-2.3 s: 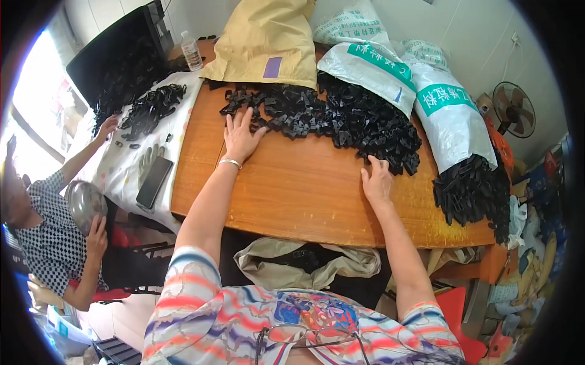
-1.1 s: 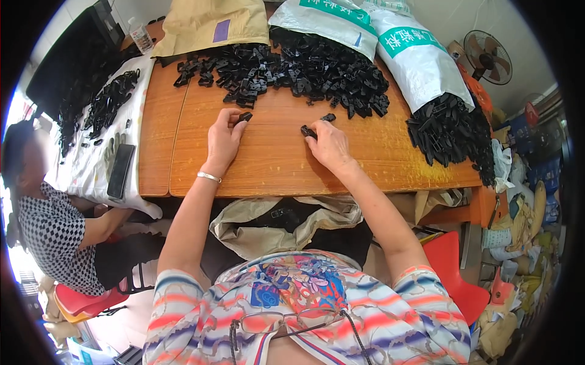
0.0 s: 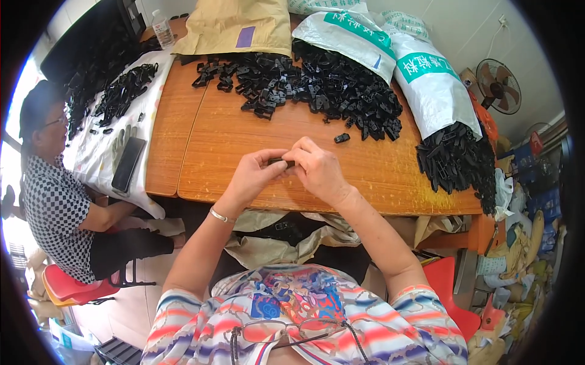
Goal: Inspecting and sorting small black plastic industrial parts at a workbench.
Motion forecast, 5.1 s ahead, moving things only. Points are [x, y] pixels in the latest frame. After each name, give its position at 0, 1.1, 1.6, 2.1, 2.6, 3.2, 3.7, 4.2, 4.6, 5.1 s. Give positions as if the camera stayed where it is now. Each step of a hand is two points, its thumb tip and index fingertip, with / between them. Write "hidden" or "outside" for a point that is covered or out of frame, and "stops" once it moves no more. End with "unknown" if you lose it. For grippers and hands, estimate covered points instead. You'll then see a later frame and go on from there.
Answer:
black plastic clip piece: [342, 138] [334, 143] [319, 159] [303, 154] [306, 156] [297, 168] [295, 169] [285, 174] [286, 196] hidden
black plastic buckle frame: hidden [268, 110] [267, 116] [285, 157] [290, 163] [280, 166] [283, 166] [278, 169] [278, 199] hidden
left hand: [283, 159]/[289, 153] [265, 119]/[266, 108] [264, 122]/[260, 113] [295, 161]/[289, 149] [283, 160]/[287, 151] [282, 170]/[281, 167] [285, 170]/[284, 158] [290, 172]/[286, 156] [288, 203]/[287, 192] [272, 144]/[265, 131]
right hand: [295, 165]/[289, 157] [336, 146]/[333, 137] [319, 165]/[321, 158] [298, 159]/[306, 150] [300, 162]/[305, 151] [296, 177]/[301, 166] [292, 178]/[299, 168] [291, 181]/[295, 172] [307, 186]/[308, 179] [323, 118]/[330, 114]

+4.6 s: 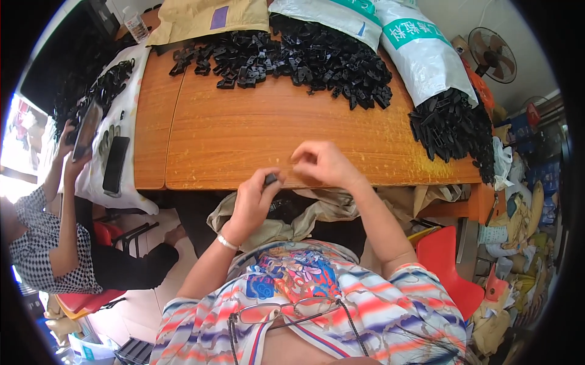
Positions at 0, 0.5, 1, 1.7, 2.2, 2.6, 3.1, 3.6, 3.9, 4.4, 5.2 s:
black plastic clip piece: hidden [316, 89] [310, 119] [276, 132] [276, 132] [271, 149] hidden hidden hidden hidden hidden
black plastic buckle frame: hidden hidden [255, 96] [262, 126] [263, 129] [264, 146] hidden hidden hidden hidden hidden
black plastic buckle frame: hidden hidden hidden [265, 93] [265, 93] [265, 93] [265, 93] [265, 94] [274, 110] [262, 119] [256, 129]
black plastic clip piece: hidden hidden hidden hidden hidden hidden hidden [303, 92] [293, 90] [273, 123] [267, 134]
left hand: [278, 184]/[276, 172] [256, 124]/[248, 111] [253, 96]/[249, 89] [268, 131]/[271, 119] [270, 136]/[266, 117] [273, 151]/[271, 144] [263, 161]/[257, 149] [261, 98]/[256, 88] [270, 117]/[267, 107] [262, 123]/[255, 108] [258, 129]/[256, 114]
right hand: [296, 164]/[297, 156] [309, 92]/[316, 87] [312, 126]/[313, 115] [277, 140]/[279, 127] [275, 143]/[278, 131] [271, 162]/[279, 148] [312, 92]/[312, 84] [299, 96]/[305, 87] [283, 92]/[290, 87] [270, 129]/[273, 119] [269, 139]/[272, 129]

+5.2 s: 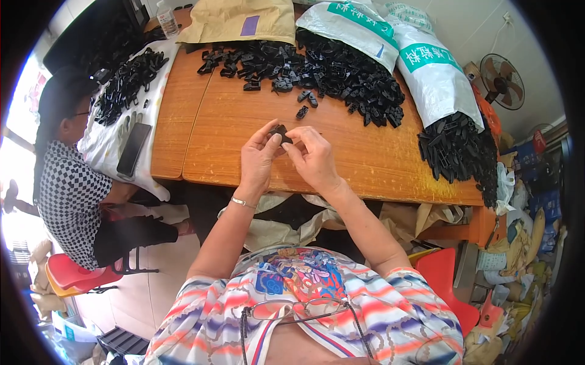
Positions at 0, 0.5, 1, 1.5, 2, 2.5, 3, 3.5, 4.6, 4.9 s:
black plastic buckle frame: [277, 132] [278, 132] [278, 134] [277, 137] [276, 203] hidden hidden hidden hidden hidden
black plastic clip piece: [286, 139] [287, 136] [286, 139] [284, 142] [280, 205] hidden hidden hidden hidden hidden
black plastic clip piece: [302, 112] [302, 112] [302, 112] [302, 112] [302, 112] [302, 111] [289, 125] [280, 122] hidden hidden
black plastic buckle frame: hidden hidden hidden hidden hidden hidden [264, 99] [271, 119] hidden hidden
left hand: [278, 133]/[276, 120] [280, 138]/[277, 119] [277, 139]/[277, 124] [284, 146]/[280, 130] [281, 207]/[280, 199] [253, 113]/[252, 103] [259, 107]/[256, 103] [272, 129]/[272, 114] [279, 134]/[275, 128] [282, 87]/[278, 84]
right hand: [287, 144]/[291, 135] [287, 142]/[294, 131] [288, 145]/[292, 133] [287, 150]/[290, 140] [306, 149]/[307, 146] [302, 116]/[306, 108] [290, 134]/[293, 123] [280, 131]/[284, 120] [314, 107]/[315, 99] [299, 110]/[306, 102]

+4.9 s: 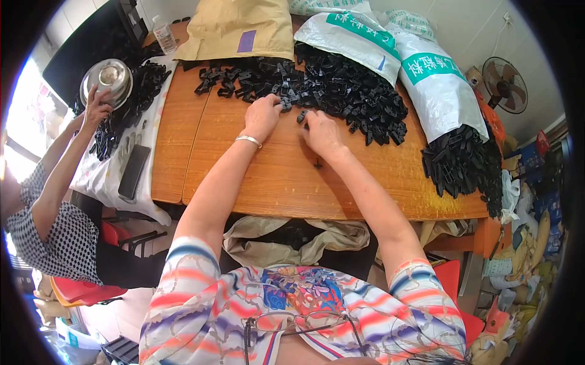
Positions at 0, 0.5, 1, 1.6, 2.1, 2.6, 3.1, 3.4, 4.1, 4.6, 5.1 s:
black plastic clip piece: [306, 124] [300, 131] [293, 138] [282, 137] [278, 149] [274, 164] [271, 229] [266, 203] hidden hidden hidden
black plastic buckle frame: [277, 103] [270, 119] [262, 130] [266, 145] [267, 146] [268, 162] [267, 225] [260, 205] hidden hidden hidden
black plastic clip piece: [301, 117] [301, 117] [301, 117] [301, 117] [301, 117] [301, 117] [304, 117] [301, 115] [303, 124] [302, 124] [299, 133]
black plastic buckle frame: hidden hidden hidden hidden hidden hidden hidden hidden hidden [256, 101] [269, 127]
small cross-shaped black plastic scrap: [317, 164] [282, 159] [269, 118] stops
left hand: [281, 105]/[277, 102] [277, 124]/[268, 120] [264, 130]/[260, 132] [263, 146]/[260, 137] [269, 154]/[266, 139] [275, 164]/[272, 159] [268, 224]/[271, 220] [268, 210]/[265, 197] [277, 216]/[278, 208] [253, 107]/[254, 95] [265, 134]/[264, 128]
right hand: [300, 128]/[306, 120] [279, 155]/[294, 144] [292, 138]/[295, 132] [276, 147]/[282, 141] [277, 158]/[280, 146] [277, 174]/[284, 166] [307, 128]/[307, 117] [303, 119]/[302, 106] [303, 127]/[308, 119] [300, 128]/[306, 120] [297, 137]/[299, 125]

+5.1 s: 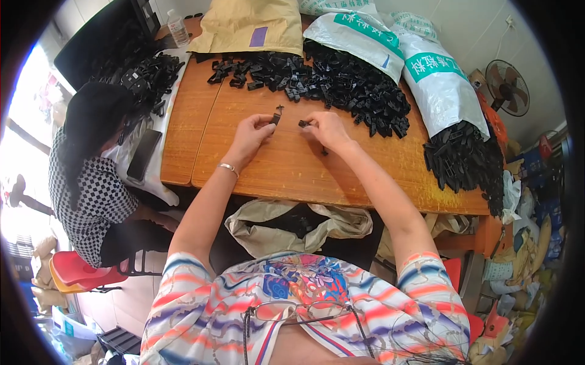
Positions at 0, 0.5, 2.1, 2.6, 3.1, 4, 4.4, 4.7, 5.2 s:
black plastic clip piece: [304, 123] [288, 131] hidden hidden hidden hidden hidden hidden hidden
black plastic buckle frame: hidden hidden hidden [275, 88] [263, 129] [270, 151] [266, 162] [283, 176] hidden
black plastic clip piece: hidden hidden hidden [292, 99] [289, 119] [281, 150] [278, 162] [291, 172] hidden
left hand: [272, 124]/[270, 119] [276, 130]/[279, 123] [291, 195]/[290, 186] [276, 93]/[268, 84] [264, 134]/[261, 127] [272, 155]/[272, 145] [274, 164]/[274, 156] [279, 167]/[278, 162] [274, 97]/[272, 87]
right hand: [303, 128]/[304, 117] [290, 137]/[290, 124] [303, 104]/[297, 99] [297, 98]/[295, 97] [291, 120]/[295, 111] [281, 153]/[278, 143] [274, 171]/[280, 158] [288, 184]/[293, 169] [298, 160]/[300, 152]

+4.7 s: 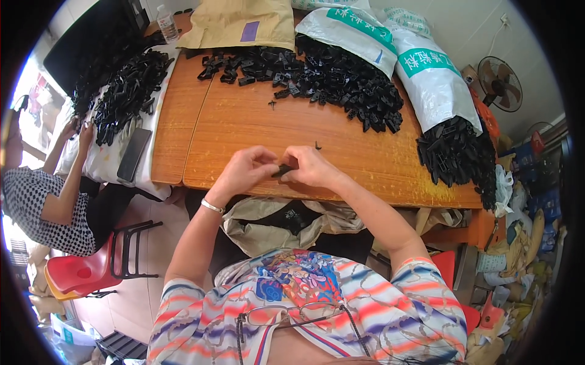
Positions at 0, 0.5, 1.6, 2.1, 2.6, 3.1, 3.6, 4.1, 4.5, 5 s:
black plastic clip piece: [282, 94] [282, 94] [259, 106] [285, 118] [287, 127] [286, 113] [287, 124] [284, 145] [299, 182] hidden
black plastic buckle frame: hidden hidden [246, 115] [258, 107] [260, 108] [269, 115] [275, 125] [275, 144] [289, 185] hidden
left hand: [273, 163]/[273, 158] [267, 92]/[266, 82] [251, 117]/[247, 106] [277, 130]/[278, 110] [258, 114]/[257, 103] [268, 121]/[267, 109] [280, 130]/[278, 120] [278, 144]/[277, 142] [270, 112]/[267, 110] [283, 93]/[281, 85]
right hand: [283, 180]/[287, 165] [292, 155]/[294, 148] [271, 114]/[270, 113] [287, 116]/[287, 116] [292, 126]/[293, 122] [288, 120]/[286, 109] [288, 129]/[283, 116] [276, 152]/[281, 147] [294, 194]/[300, 185] [299, 228]/[299, 219]

